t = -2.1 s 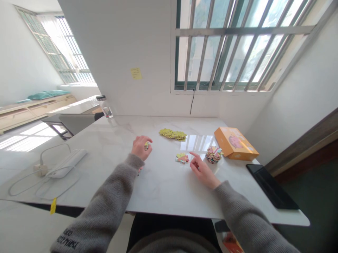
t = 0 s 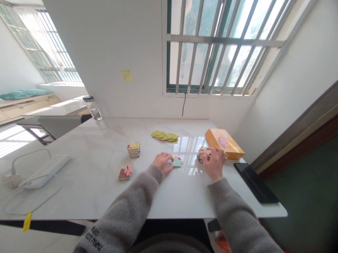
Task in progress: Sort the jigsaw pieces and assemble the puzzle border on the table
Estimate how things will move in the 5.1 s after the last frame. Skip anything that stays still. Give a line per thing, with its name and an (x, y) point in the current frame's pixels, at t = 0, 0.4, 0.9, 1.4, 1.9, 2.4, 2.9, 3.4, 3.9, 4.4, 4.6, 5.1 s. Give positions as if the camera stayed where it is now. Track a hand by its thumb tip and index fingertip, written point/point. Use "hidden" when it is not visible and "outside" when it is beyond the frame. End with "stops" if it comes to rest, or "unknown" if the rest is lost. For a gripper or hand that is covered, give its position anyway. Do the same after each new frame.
mint green jigsaw piece: (177, 162) (179, 161) (179, 164) (157, 150) (135, 145) (138, 149) (133, 145) (133, 145) (133, 145) (133, 145) hidden hidden
red and white jigsaw piece: hidden hidden (177, 161) (177, 161) (177, 161) (177, 161) (177, 162) (180, 163) (180, 168) (159, 154) (138, 145) (134, 143)
left hand: (172, 166)/(173, 162) (174, 166)/(172, 163) (172, 169)/(174, 166) (151, 157)/(153, 154) (130, 149)/(130, 147) (141, 151)/(142, 149) (176, 166)/(176, 159) (179, 169)/(177, 165) (176, 174)/(180, 169) (157, 161)/(160, 154) (136, 151)/(139, 145) (131, 149)/(133, 144)
right hand: (205, 153)/(207, 151) (183, 167)/(180, 162) (182, 169)/(181, 161) (185, 165)/(184, 155) (186, 165)/(183, 156) (185, 166)/(181, 160) (185, 169)/(179, 166) (184, 163)/(181, 157) (184, 163)/(182, 158) (187, 160)/(186, 154) (185, 163)/(183, 155) (184, 165)/(181, 159)

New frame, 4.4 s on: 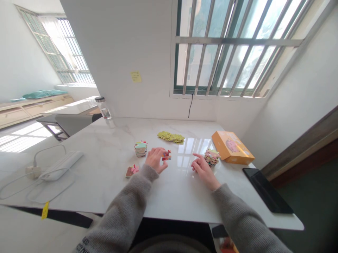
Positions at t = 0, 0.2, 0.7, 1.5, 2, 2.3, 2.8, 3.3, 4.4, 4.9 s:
red and white jigsaw piece: (166, 155) (146, 145) (141, 143) stops
bunch of green-backed jigsaw pieces: (165, 136) (165, 136) (165, 136) (165, 136) (165, 136) (169, 138) (175, 146) (176, 156) (174, 158) (173, 159)
left hand: (164, 162)/(167, 155) (144, 150)/(146, 145) (138, 148)/(141, 143) (173, 147)/(171, 138) (171, 134)/(167, 130) (173, 137)/(170, 134) (174, 147)/(174, 142) (180, 164)/(178, 150) (171, 157)/(172, 151) (170, 157)/(171, 152)
right hand: (194, 162)/(192, 156) (192, 165)/(190, 157) (191, 167)/(188, 161) (192, 166)/(188, 160) (191, 166)/(187, 160) (190, 165)/(186, 159) (180, 147)/(177, 143) (184, 153)/(179, 150) (182, 157)/(182, 151) (183, 172)/(184, 165)

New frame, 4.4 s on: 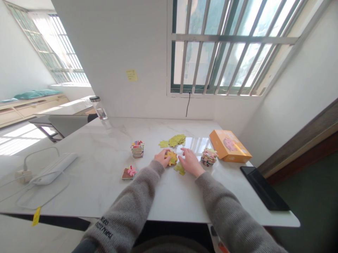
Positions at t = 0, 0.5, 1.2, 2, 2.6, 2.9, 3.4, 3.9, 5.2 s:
pale yellow jigsaw piece: (180, 169) (180, 169) (178, 154) (177, 157) (197, 149) (211, 151) stops
bright yellow jigsaw piece: hidden hidden hidden hidden (171, 159) (171, 159) (172, 160) (173, 161) (179, 154)
left hand: (169, 157)/(170, 151) (167, 157)/(168, 152) (177, 159)/(176, 150) (173, 162)/(175, 153) (171, 159)/(174, 149) (170, 157)/(173, 151) (167, 163)/(170, 158) (168, 166)/(168, 161) (175, 163)/(175, 158)
right hand: (180, 156)/(179, 151) (181, 172)/(182, 165) (184, 154)/(183, 154) (183, 159)/(181, 154) (200, 154)/(201, 147) (212, 155)/(215, 149) (211, 156)/(213, 152) (188, 171)/(183, 167) (181, 158)/(182, 149)

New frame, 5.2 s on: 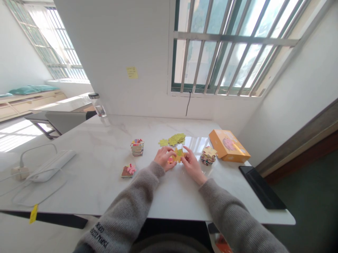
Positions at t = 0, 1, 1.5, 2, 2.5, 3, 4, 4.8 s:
bright yellow jigsaw piece: (178, 153) (179, 157) (142, 139) (137, 141) stops
pink, red and yellow jigsaw piece: (172, 160) (172, 160) (172, 160) (172, 160) (172, 160) (171, 160) (179, 165) (199, 148)
left hand: (174, 162)/(175, 157) (175, 164)/(177, 157) (138, 145)/(139, 140) (133, 146)/(134, 141) (134, 145)/(135, 140) (167, 165)/(169, 159) (174, 172)/(176, 165) (168, 162)/(169, 155)
right hand: (181, 156)/(182, 147) (187, 154)/(186, 149) (184, 157)/(182, 152) (182, 160)/(179, 154) (182, 161)/(178, 156) (181, 162)/(176, 158) (182, 159)/(180, 154) (201, 155)/(202, 151)

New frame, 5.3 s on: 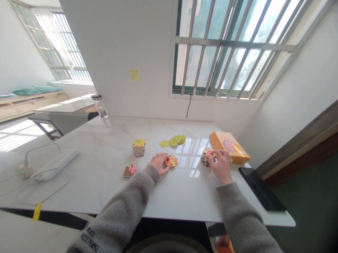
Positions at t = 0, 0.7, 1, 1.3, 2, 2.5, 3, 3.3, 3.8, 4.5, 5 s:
red and yellow striped jigsaw piece: (171, 161) (170, 161) (171, 160) (172, 156) (170, 157) (146, 141) (139, 141) stops
orange and yellow jigsaw piece: hidden hidden hidden hidden (170, 162) (170, 162) (170, 162) (170, 162) (172, 161) (175, 162) (153, 167)
left hand: (167, 167)/(168, 159) (167, 167)/(169, 159) (167, 165)/(171, 158) (171, 161)/(170, 154) (167, 164)/(168, 158) (143, 147)/(142, 144) (135, 147)/(134, 144) (140, 145)/(141, 141) (168, 166)/(169, 162) (172, 168)/(175, 162) (147, 174)/(149, 171)
right hand: (211, 155)/(211, 154) (176, 157)/(172, 153) (176, 157)/(172, 155) (178, 155)/(176, 153) (174, 157)/(175, 158) (177, 159)/(175, 154) (177, 162)/(173, 155) (179, 160)/(175, 155) (178, 161)/(174, 158) (180, 157)/(176, 153) (178, 159)/(176, 152)

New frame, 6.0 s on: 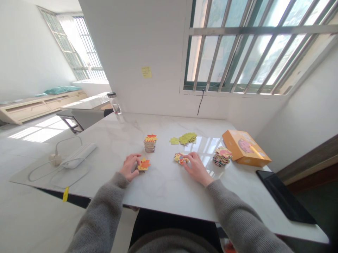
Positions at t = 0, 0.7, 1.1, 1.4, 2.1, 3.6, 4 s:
colourful patterned jigsaw piece: (181, 158) (183, 160) (183, 160) (185, 154) (188, 154) (151, 137) (151, 138)
left hand: (136, 171)/(138, 166) (180, 163)/(182, 158) (180, 164)/(180, 159) (184, 162)/(182, 158) (185, 163)/(185, 158) (146, 142)/(147, 139) (151, 141)/(152, 138)
right hand: (184, 163)/(182, 159) (186, 163)/(185, 162) (187, 161)/(185, 161) (190, 154)/(189, 151) (191, 154)/(190, 148) (191, 157)/(187, 155) (191, 157)/(187, 154)

